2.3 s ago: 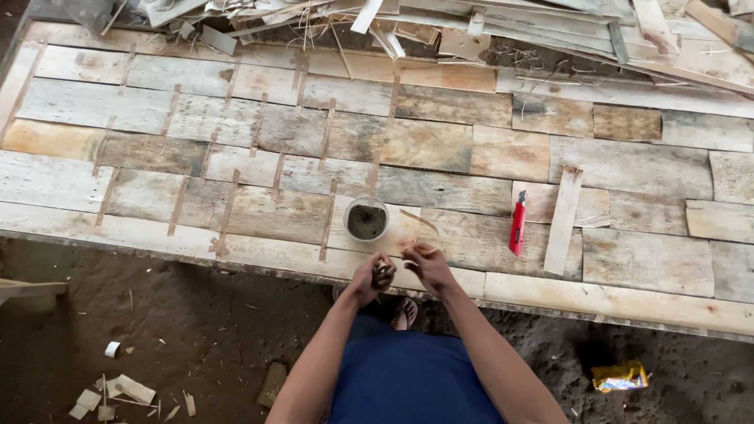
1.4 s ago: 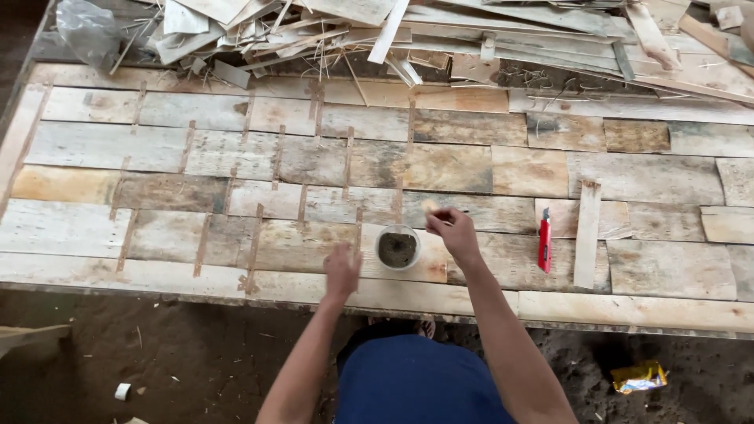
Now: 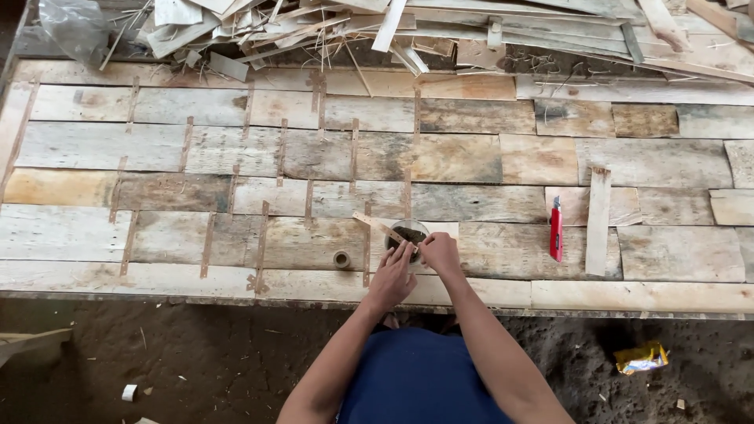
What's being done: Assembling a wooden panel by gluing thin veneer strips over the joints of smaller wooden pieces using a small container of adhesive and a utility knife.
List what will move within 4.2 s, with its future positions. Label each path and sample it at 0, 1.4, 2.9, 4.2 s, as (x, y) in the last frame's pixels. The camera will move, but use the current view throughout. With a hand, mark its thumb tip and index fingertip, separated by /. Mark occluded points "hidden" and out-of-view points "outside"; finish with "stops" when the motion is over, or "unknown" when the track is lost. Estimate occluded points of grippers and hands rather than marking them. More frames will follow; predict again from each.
brown perforated tape strip: (383, 228) (382, 228) (431, 250) (523, 232)
left hand: (412, 276)/(411, 245) (417, 276)/(412, 241) (421, 276)/(410, 242) (386, 257)/(389, 256)
right hand: (423, 247)/(419, 250) (418, 252)/(415, 256) (453, 252)/(452, 253) (513, 224)/(510, 222)

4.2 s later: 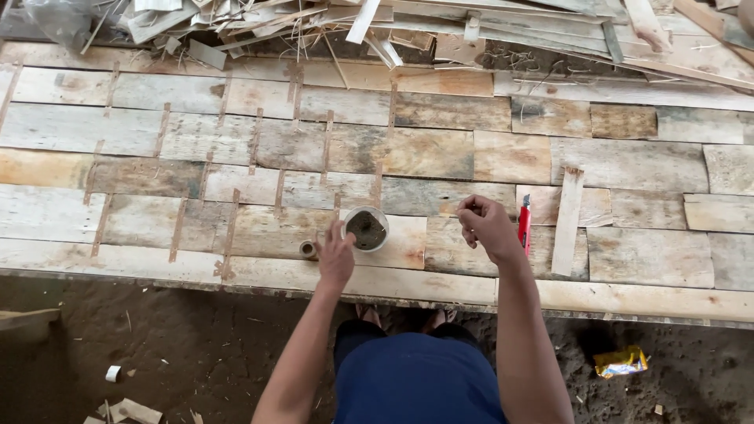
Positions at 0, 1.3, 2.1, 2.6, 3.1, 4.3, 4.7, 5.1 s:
brown perforated tape strip: (470, 224) (417, 216) (405, 216) (400, 212) (405, 216) (421, 219) (429, 226) (428, 242)
left hand: (348, 247)/(352, 245) (412, 222)/(411, 207) (404, 209)/(394, 192) (395, 226)/(394, 209) (400, 234)/(398, 214) (403, 254)/(403, 233) (415, 270)/(408, 253) (423, 283)/(409, 274)
right hand: (460, 215)/(458, 213) (428, 212)/(428, 211) (410, 204)/(418, 193) (408, 204)/(414, 188) (407, 208)/(413, 191) (436, 201)/(445, 188) (440, 192)/(447, 182) (436, 203)/(437, 192)

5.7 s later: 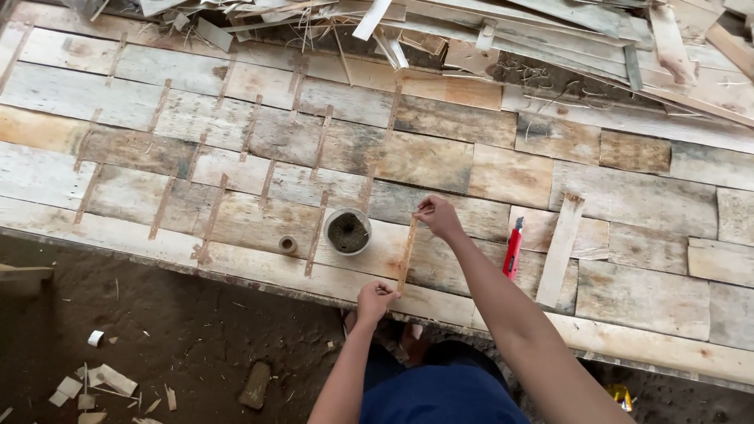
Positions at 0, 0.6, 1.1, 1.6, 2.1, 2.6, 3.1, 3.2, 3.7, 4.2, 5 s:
left hand: (398, 295)/(391, 293) (400, 295)/(392, 291) (401, 295)/(394, 292) (402, 293)/(395, 290) (401, 292)/(395, 289) (400, 292)/(394, 289) (398, 294)/(393, 291) (398, 294)/(393, 291) (399, 296)/(393, 293) (398, 299)/(391, 297) (384, 280)/(396, 267)
right hand: (414, 217)/(416, 207) (413, 220)/(416, 209) (413, 221)/(416, 210) (414, 219)/(416, 206) (417, 215)/(422, 213) (417, 215)/(425, 218) (411, 226)/(424, 228) (411, 226)/(424, 228) (411, 235)/(422, 238) (411, 241)/(423, 245) (408, 254)/(423, 260)

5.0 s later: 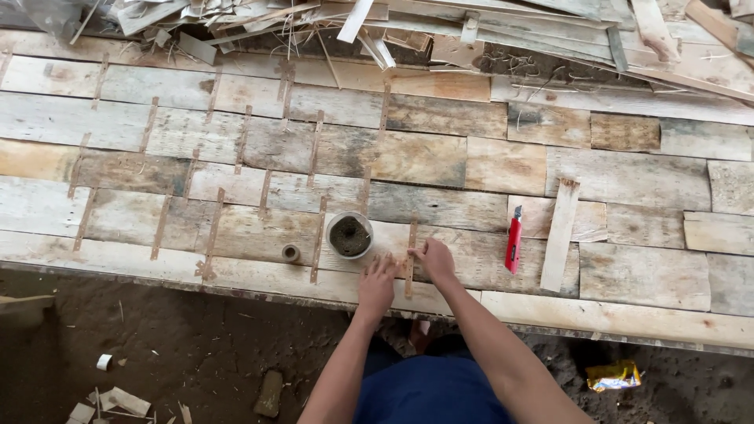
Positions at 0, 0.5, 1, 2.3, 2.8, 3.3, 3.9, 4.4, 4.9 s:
left hand: (388, 280)/(399, 266) (393, 279)/(400, 268) (404, 277)/(407, 258) (401, 274)/(400, 271) (396, 280)/(399, 263) stops
right hand: (409, 252)/(425, 256) (413, 237)/(423, 252) (421, 241)/(416, 237) (429, 277)/(412, 256) (432, 283)/(411, 260) (419, 288)/(423, 285) (426, 295)/(408, 270) (423, 292)/(408, 285) (418, 313)/(402, 287)

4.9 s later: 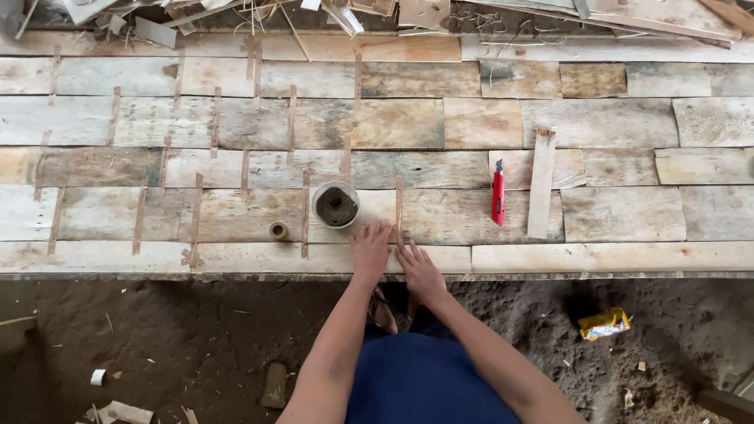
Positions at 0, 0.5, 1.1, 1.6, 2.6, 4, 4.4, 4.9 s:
left hand: (385, 246)/(390, 230) (400, 249)/(390, 228) (396, 250)/(391, 227) (396, 252)/(390, 229) (403, 253)/(391, 228) (286, 239)/(285, 244) (286, 233)/(272, 222) (302, 207)/(306, 207)
right hand: (412, 273)/(394, 250) (409, 275)/(397, 254) (394, 254)/(394, 235) (396, 241)/(396, 221) (395, 207)/(394, 184) (404, 212)/(398, 185) (397, 208)/(396, 186) (489, 191)/(509, 179)

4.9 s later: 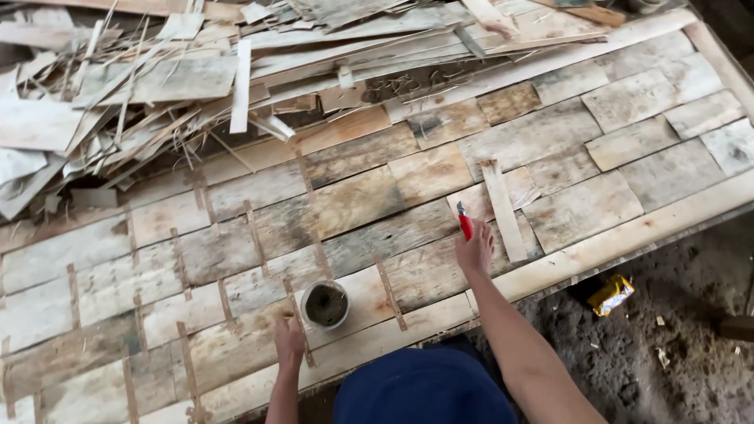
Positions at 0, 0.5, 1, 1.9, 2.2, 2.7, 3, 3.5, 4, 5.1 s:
small brown tape roll: hidden hidden hidden hidden (382, 281) (397, 256) (402, 265) (414, 269) (416, 272) (413, 266)
plastic cup with dark contents: (325, 305) (324, 305) (366, 283) (411, 277) (419, 281) stops
red utility knife: (465, 224) (482, 225) (512, 209) (511, 201) (520, 211) stops
left hand: (292, 319)/(295, 317) (306, 318)/(303, 316) (346, 297)/(348, 295) (387, 287)/(382, 285) (379, 275)/(380, 268) (389, 245)/(395, 244) (395, 250)/(402, 250) (422, 256)/(421, 264) (418, 256)/(425, 267) (410, 252)/(418, 261)
right hand: (459, 239)/(472, 222) (480, 230)/(481, 225) (496, 220)/(514, 208) (504, 209)/(512, 197) (478, 209)/(484, 193) (416, 275)/(401, 255) (414, 269)/(405, 267) (415, 255)/(412, 247) (420, 247)/(421, 243) (406, 247)/(409, 251)

